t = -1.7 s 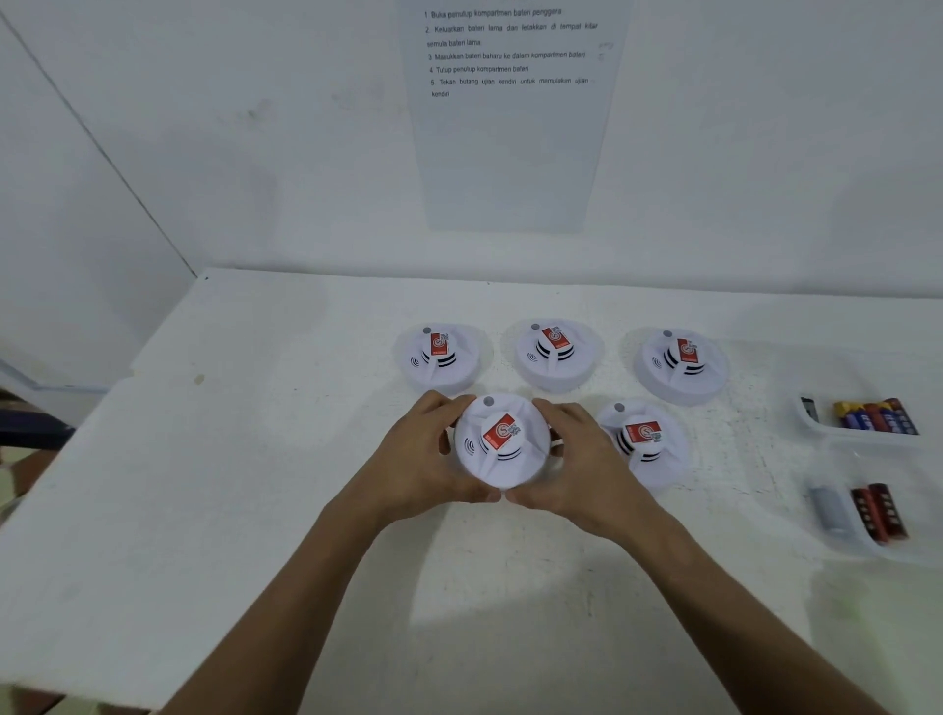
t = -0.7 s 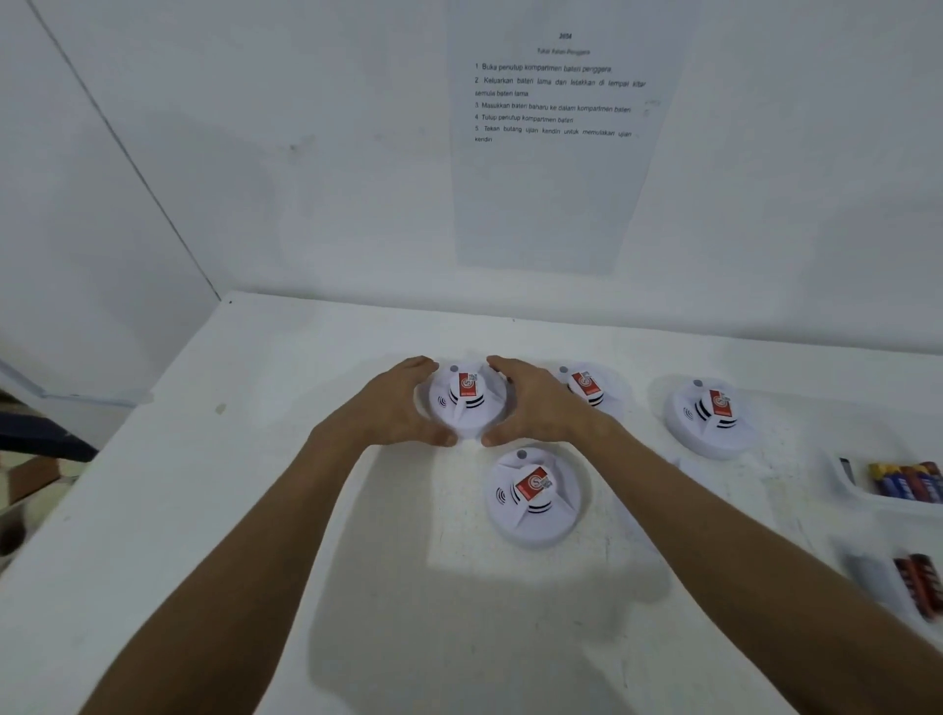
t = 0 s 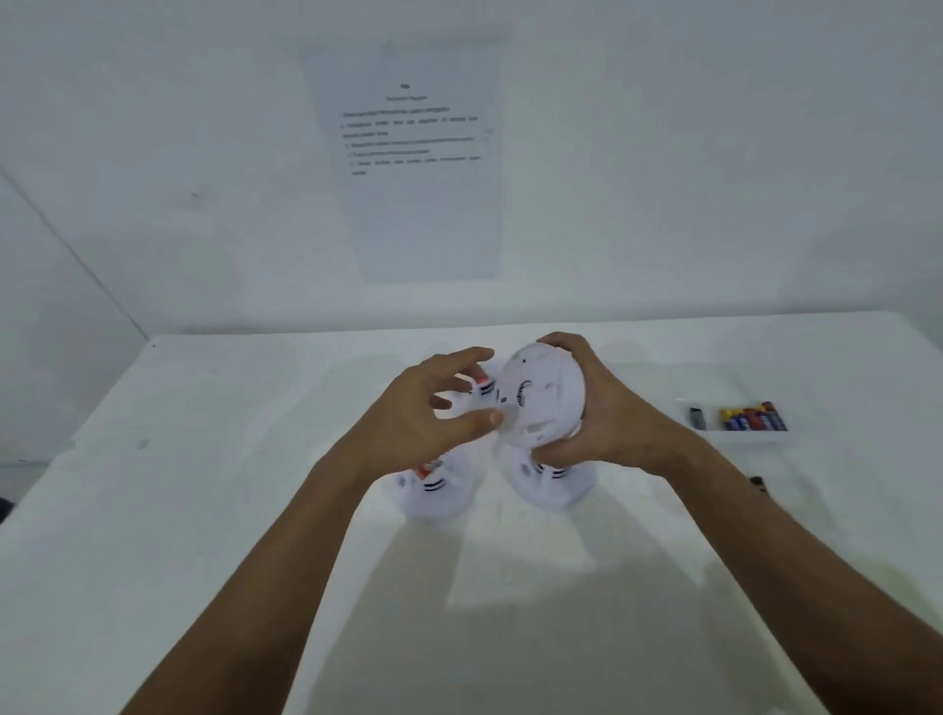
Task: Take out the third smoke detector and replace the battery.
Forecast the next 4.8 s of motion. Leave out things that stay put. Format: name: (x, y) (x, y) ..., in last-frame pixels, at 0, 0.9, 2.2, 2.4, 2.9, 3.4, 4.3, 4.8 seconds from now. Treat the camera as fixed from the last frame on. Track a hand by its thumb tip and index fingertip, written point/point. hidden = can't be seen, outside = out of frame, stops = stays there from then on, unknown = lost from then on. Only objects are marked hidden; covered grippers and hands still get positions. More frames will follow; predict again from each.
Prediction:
white smoke detector: (539, 395) (807, 472) (848, 487) (863, 490) (923, 464) (916, 424) outside outside
white plastic cover plate: (528, 395) (793, 467) (670, 551) (731, 546) stops
black AA battery: hidden hidden (772, 484) (782, 486) (818, 462) (840, 420) (791, 510) (764, 505)
black AA battery: hidden hidden (857, 493) (877, 496) (940, 473) (921, 423) outside outside
left hand: (505, 413)/(497, 352) (803, 518)/(758, 440) (687, 583)/(634, 526) (786, 518)/(764, 466) (856, 490)/(835, 442) (884, 444)/(862, 425) (791, 471)/(779, 495) (850, 432)/(846, 423)
right hand: (534, 459)/(532, 353) (766, 539)/(763, 418) (840, 566)/(808, 443) (863, 572)/(811, 442) (906, 532)/(870, 416) (892, 489)/(867, 383) outside/(914, 410) (932, 521)/(900, 406)

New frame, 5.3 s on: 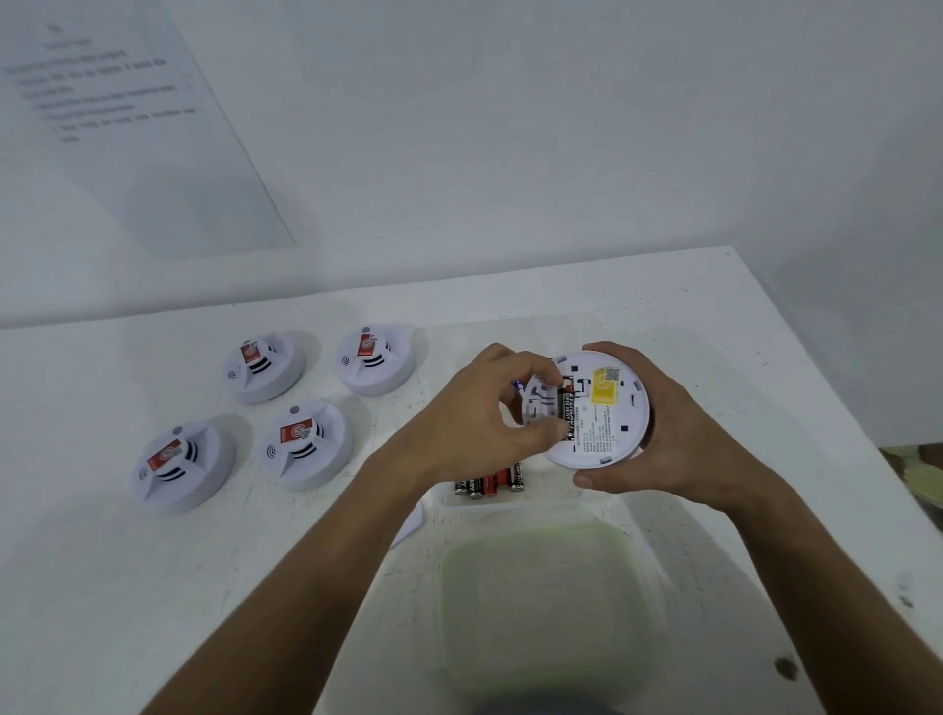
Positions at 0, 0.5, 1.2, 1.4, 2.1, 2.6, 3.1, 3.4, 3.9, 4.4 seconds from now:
white smoke detector: (589, 410) (581, 399) (620, 410) (620, 406) (609, 398) (599, 389) (572, 392) (577, 393) (585, 387) (619, 380)
black AA battery: (567, 408) (548, 386) (531, 472) stops
black AA battery: (476, 383) (476, 383) (476, 383) (476, 383) (477, 385) (470, 357) (539, 359) (554, 391) (562, 387) (599, 379)
left hand: (567, 423)/(566, 378) (568, 404)/(541, 373) (546, 450)/(534, 433) (540, 445)/(530, 425) (489, 380)/(476, 363) (474, 347)/(470, 338) (544, 348)/(536, 332) (564, 378)/(558, 344) (561, 438)/(564, 352) (514, 378)/(505, 349)
right hand: (580, 483)/(575, 358) (569, 467)/(565, 351) (610, 480)/(609, 367) (607, 477)/(608, 362) (597, 466)/(598, 354) (588, 458)/(589, 345) (560, 460)/(563, 344) (567, 462)/(564, 346) (576, 452)/(570, 338) (605, 445)/(608, 339)

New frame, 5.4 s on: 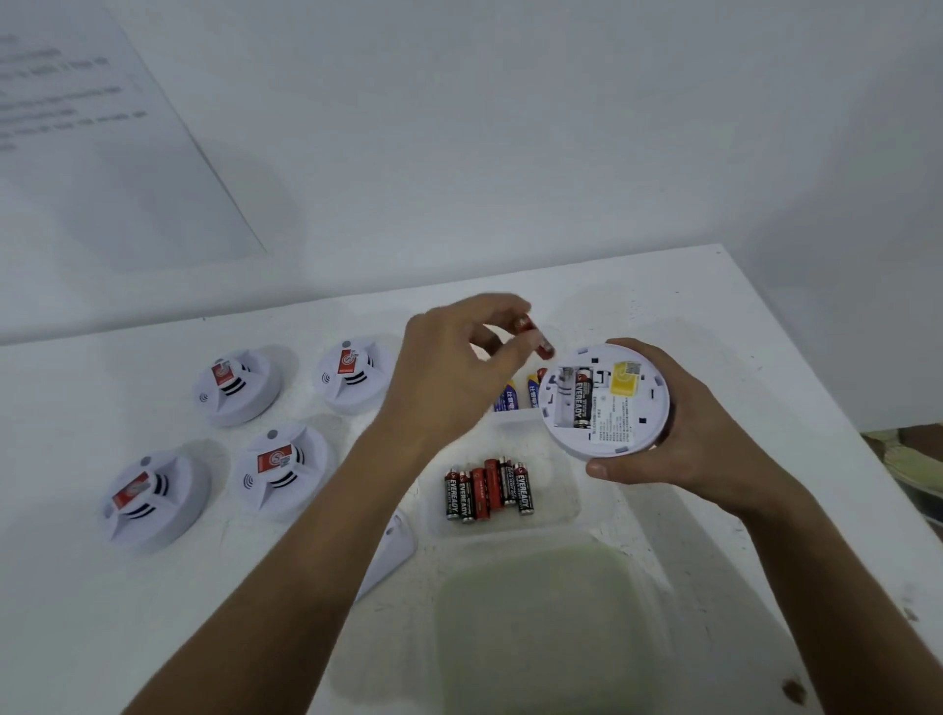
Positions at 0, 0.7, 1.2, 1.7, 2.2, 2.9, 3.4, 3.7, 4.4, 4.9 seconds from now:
white smoke detector: (604, 401) (547, 425) (468, 438) (462, 463) (384, 495) (124, 539) (32, 552) (17, 536) (40, 517) (38, 530)
white plastic cover plate: (386, 551) (386, 551) (386, 551) (357, 560) (208, 538) (47, 561) outside outside hidden hidden
black AA battery: (582, 398) (521, 419) (448, 434) (444, 459) (372, 493) hidden hidden hidden hidden hidden
red AA battery: (535, 338) (499, 428) (422, 445) (419, 473) (338, 509) hidden hidden hidden hidden hidden
left hand: (534, 334)/(533, 311) (513, 455)/(475, 373) (417, 453)/(395, 412) (376, 597)/(339, 525) (237, 595)/(206, 509) (63, 625)/(90, 507) outside/(24, 506) outside outside/(9, 466) (0, 608)/outside
right hand: (592, 472)/(593, 356) (537, 506)/(530, 375) (470, 525)/(450, 392) (471, 555)/(440, 415) (397, 588)/(362, 445) (117, 629)/(111, 483) (17, 640)/(55, 482) (8, 625)/(73, 460) (51, 590)/(85, 447) (62, 596)/(81, 458)

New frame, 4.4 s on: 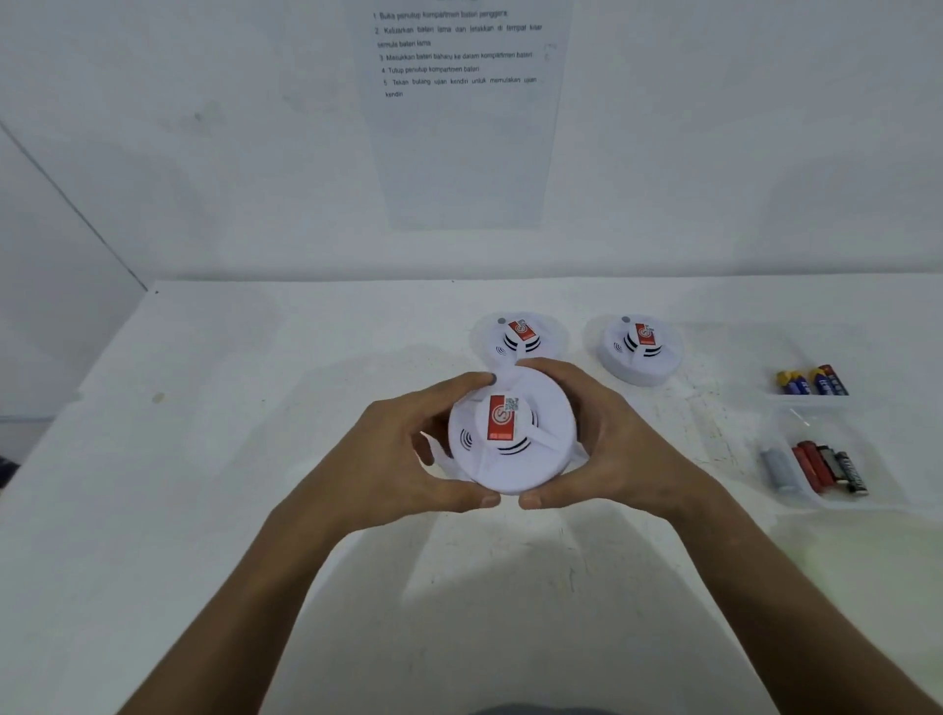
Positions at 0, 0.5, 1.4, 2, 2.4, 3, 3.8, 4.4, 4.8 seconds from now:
white smoke detector: (511, 429) (512, 441) (512, 453) (514, 439) (519, 436) (523, 431) (521, 431) (519, 430) (485, 383)
left hand: (498, 500)/(499, 377) (502, 505)/(509, 391) (504, 522)/(506, 403) (510, 507)/(501, 382) (514, 503)/(509, 382) (517, 493)/(511, 379) (514, 491)/(505, 380) (509, 491)/(503, 380) (490, 439)/(482, 334)
right hand: (519, 498)/(513, 374) (524, 505)/(512, 383) (526, 519)/(509, 397) (527, 506)/(520, 381) (530, 500)/(525, 378) (533, 492)/(530, 372) (533, 493)/(529, 373) (529, 493)/(529, 372) (499, 442)/(496, 337)

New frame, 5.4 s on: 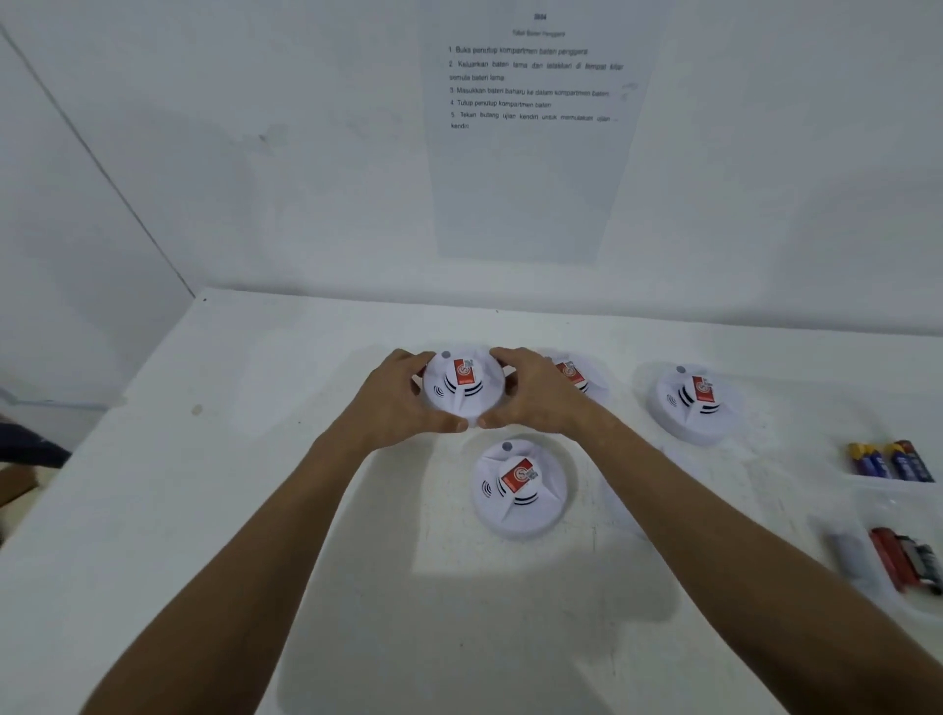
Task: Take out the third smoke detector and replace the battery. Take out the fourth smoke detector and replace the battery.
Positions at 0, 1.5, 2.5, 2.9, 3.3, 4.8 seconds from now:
white smoke detector: (575, 380) (571, 384) (906, 475) outside outside outside
white plastic cover plate: hidden hidden (771, 438) (806, 465) (841, 496) (710, 610)
left hand: (467, 425)/(453, 372) (555, 423)/(539, 381) (817, 515)/(824, 411) (910, 543)/(902, 442) outside/(914, 499) outside
right hand: (471, 428)/(477, 371) (565, 436)/(586, 369) (864, 560)/(843, 402) (909, 587)/(892, 428) outside/(925, 457) outside

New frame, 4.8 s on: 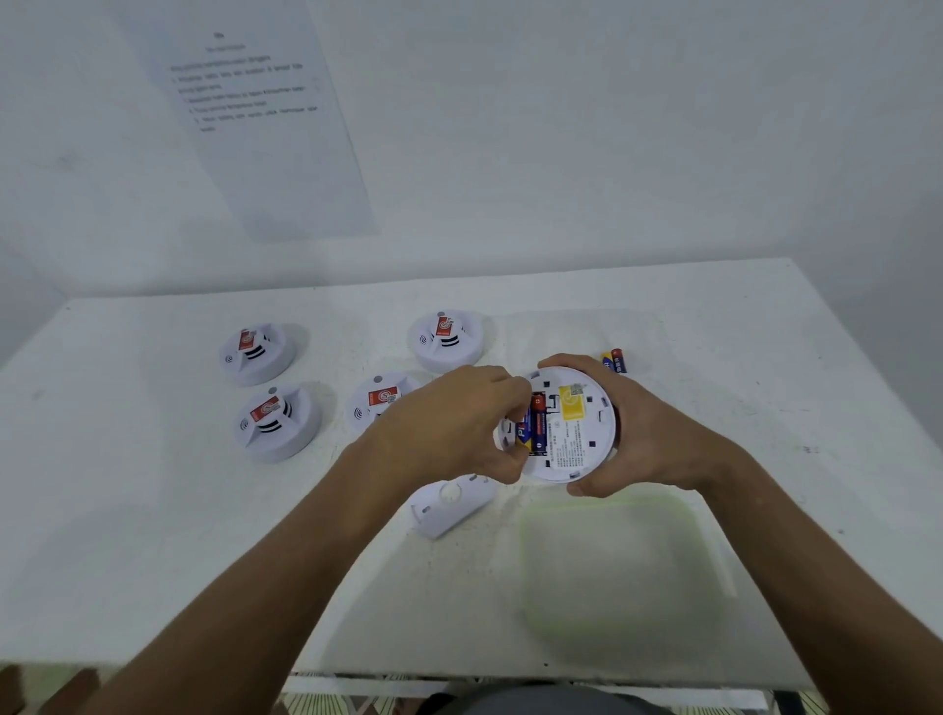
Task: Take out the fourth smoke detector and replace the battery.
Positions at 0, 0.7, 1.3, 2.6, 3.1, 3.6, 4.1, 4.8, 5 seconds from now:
white smoke detector: (560, 423) (574, 411) (703, 374) (674, 389) (659, 395) (643, 392) (654, 384) (718, 377) (721, 371)
blue and yellow AA battery: (523, 425) (537, 413) (577, 376) (620, 435) stops
blue and red AA battery: (539, 423) (554, 408) (682, 367) (657, 383) (641, 386) (625, 383) (627, 371) (625, 435) (623, 431)
left hand: (525, 449)/(519, 418) (559, 442)/(550, 394) (566, 376)/(569, 368) (653, 395)/(654, 360) (643, 405)/(648, 365) (622, 404)/(625, 364) (637, 353)/(619, 350) (623, 410)/(606, 421) (615, 378)/(606, 384)
right hand: (572, 491)/(536, 375) (573, 478)/(557, 366) (693, 444)/(693, 331) (682, 455)/(667, 343) (651, 466)/(642, 350) (633, 452)/(626, 347) (647, 445)/(639, 340) (709, 445)/(708, 338) (714, 437)/(709, 333)

